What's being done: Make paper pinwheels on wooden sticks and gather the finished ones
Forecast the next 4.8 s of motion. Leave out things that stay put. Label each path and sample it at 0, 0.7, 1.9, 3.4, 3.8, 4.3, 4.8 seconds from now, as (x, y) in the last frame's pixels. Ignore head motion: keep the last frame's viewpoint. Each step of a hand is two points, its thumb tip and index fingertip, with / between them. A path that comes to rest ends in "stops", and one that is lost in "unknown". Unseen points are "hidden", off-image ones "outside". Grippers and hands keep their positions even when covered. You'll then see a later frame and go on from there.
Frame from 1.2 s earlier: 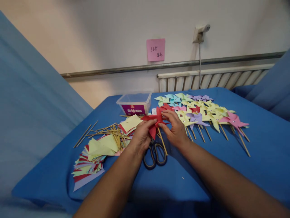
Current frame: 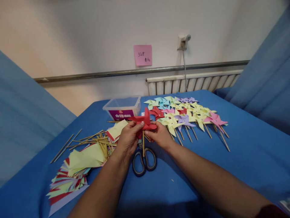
red paper pinwheel on a wooden stick: (144, 124) (141, 125) (194, 118) (196, 122) stops
yellow paper square with diagonal cuts: (118, 129) (118, 129) (118, 129) (118, 129) (118, 129) (124, 126) (115, 125)
left hand: (146, 123)/(144, 120) (141, 123)/(138, 122) (154, 126)/(153, 123) (136, 138)/(136, 136) (132, 129)/(133, 129) (125, 133)/(123, 136) (112, 129)/(113, 131)
right hand: (144, 132)/(148, 125) (137, 142)/(144, 141) (197, 131)/(199, 138) (152, 134)/(155, 139) (153, 132)/(156, 138) (152, 136)/(153, 140) (151, 137)/(153, 140)

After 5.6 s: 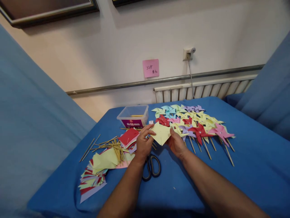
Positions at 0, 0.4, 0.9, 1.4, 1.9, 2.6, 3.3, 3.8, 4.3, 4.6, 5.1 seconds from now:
yellow paper square with diagonal cuts: (161, 133) (162, 133) (158, 135) (158, 135) (155, 135) (154, 133) (151, 134) (153, 134) (153, 134) (152, 133) (153, 136)
left hand: (154, 135)/(155, 136) (149, 130)/(154, 129) (156, 134)/(155, 132) (155, 134)/(156, 134) (156, 135)/(156, 132) (155, 134)/(155, 130) (153, 134)/(153, 129) (153, 134)/(153, 129) (153, 135)/(154, 130) (154, 134)/(155, 130) (157, 136)/(158, 133)
right hand: (170, 128)/(161, 130) (166, 129)/(165, 127) (162, 134)/(162, 134) (162, 135)/(161, 135) (167, 130)/(164, 136) (159, 138)/(161, 139) (158, 143)/(157, 141) (162, 141)/(158, 139) (162, 139)/(158, 139) (159, 141)/(158, 141) (160, 143)/(161, 145)

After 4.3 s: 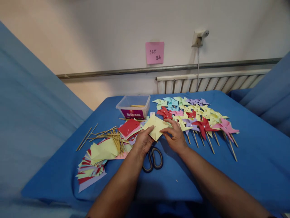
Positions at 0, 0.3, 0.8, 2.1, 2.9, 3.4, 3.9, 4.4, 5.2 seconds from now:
yellow paper square with diagonal cuts: (156, 126) (156, 126) (156, 128) (159, 127) (158, 126) (160, 129) (162, 134) (164, 128) (161, 129)
left hand: (155, 127)/(155, 122) (156, 127)/(156, 122) (160, 129)/(160, 125) (162, 133)/(162, 126) (163, 131)/(162, 127) (163, 132)/(162, 127) (164, 137)/(164, 133) (162, 131)/(163, 129) (162, 131)/(163, 129)
right hand: (164, 132)/(160, 132) (162, 133)/(160, 133) (162, 135)/(164, 137) (163, 134)/(165, 136) (163, 133)/(165, 136) (164, 130)/(165, 125) (161, 134)/(162, 132) (164, 127)/(163, 124) (165, 128)/(164, 125)

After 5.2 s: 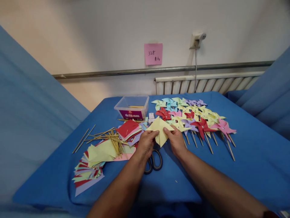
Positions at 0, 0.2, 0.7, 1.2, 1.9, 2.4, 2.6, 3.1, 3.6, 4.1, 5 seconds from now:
yellow paper square with diagonal cuts: (160, 130) (160, 130) (161, 131) (161, 132) (160, 132) (149, 125) (150, 125) (154, 127) (154, 128) (157, 130) (158, 130)
left hand: (161, 132)/(162, 130) (161, 131)/(161, 130) (163, 133)/(162, 130) (163, 133)/(162, 134) (161, 132)/(158, 134) (149, 126)/(146, 127) (150, 127)/(148, 124) (154, 128)/(152, 127) (156, 129)/(153, 131) (159, 131)/(155, 134) (161, 132)/(157, 135)
right hand: (164, 128)/(163, 126) (165, 128)/(164, 127) (166, 127)/(164, 126) (162, 131)/(162, 127) (161, 130)/(161, 129) (165, 129)/(166, 128) (161, 136)/(158, 131) (158, 138)/(156, 137) (161, 134)/(162, 135) (162, 133)/(162, 136) (164, 132)/(164, 135)

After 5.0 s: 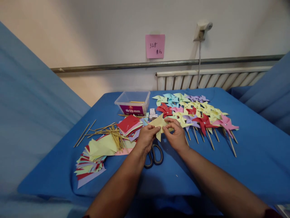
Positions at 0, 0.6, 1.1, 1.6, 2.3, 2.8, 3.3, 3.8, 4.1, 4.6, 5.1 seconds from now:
yellow paper square with diagonal cuts: (159, 125) (159, 125) (159, 125) (162, 132) (166, 125) (163, 125) (158, 124) (155, 124) (156, 124) (158, 124) (159, 125)
left hand: (162, 127)/(157, 130) (162, 128)/(157, 130) (162, 128)/(157, 131) (162, 134)/(159, 134) (163, 128)/(162, 125) (164, 127)/(163, 125) (156, 125)/(156, 120) (154, 124)/(153, 120) (156, 125)/(155, 120) (158, 126)/(158, 122) (161, 127)/(160, 123)
right hand: (165, 127)/(165, 130) (165, 127)/(165, 131) (164, 127)/(165, 131) (164, 129)/(164, 123) (165, 124)/(167, 121) (164, 125)/(167, 122) (168, 123)/(168, 119) (161, 134)/(158, 129) (160, 133)/(158, 131) (162, 129)/(162, 131) (162, 129)/(165, 132)

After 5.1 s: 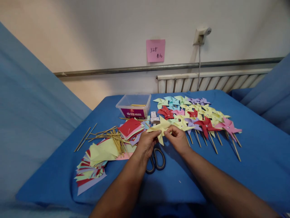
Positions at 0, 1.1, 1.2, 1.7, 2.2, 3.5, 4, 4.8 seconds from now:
yellow paper square with diagonal cuts: (161, 128) (159, 131) (161, 131) (164, 136) (166, 129) (159, 128) (160, 130) (162, 130)
left hand: (163, 131)/(162, 127) (162, 132)/(162, 128) (163, 133)/(162, 131) (164, 138)/(162, 139) (167, 131)/(166, 128) (159, 128)/(158, 128) (161, 129)/(160, 129) (164, 132)/(163, 131)
right hand: (164, 132)/(167, 135) (166, 129)/(169, 123) (169, 126)/(173, 120) (163, 136)/(165, 128) (168, 127)/(171, 124) (166, 133)/(164, 129) (166, 136)/(162, 134) (167, 132)/(169, 136)

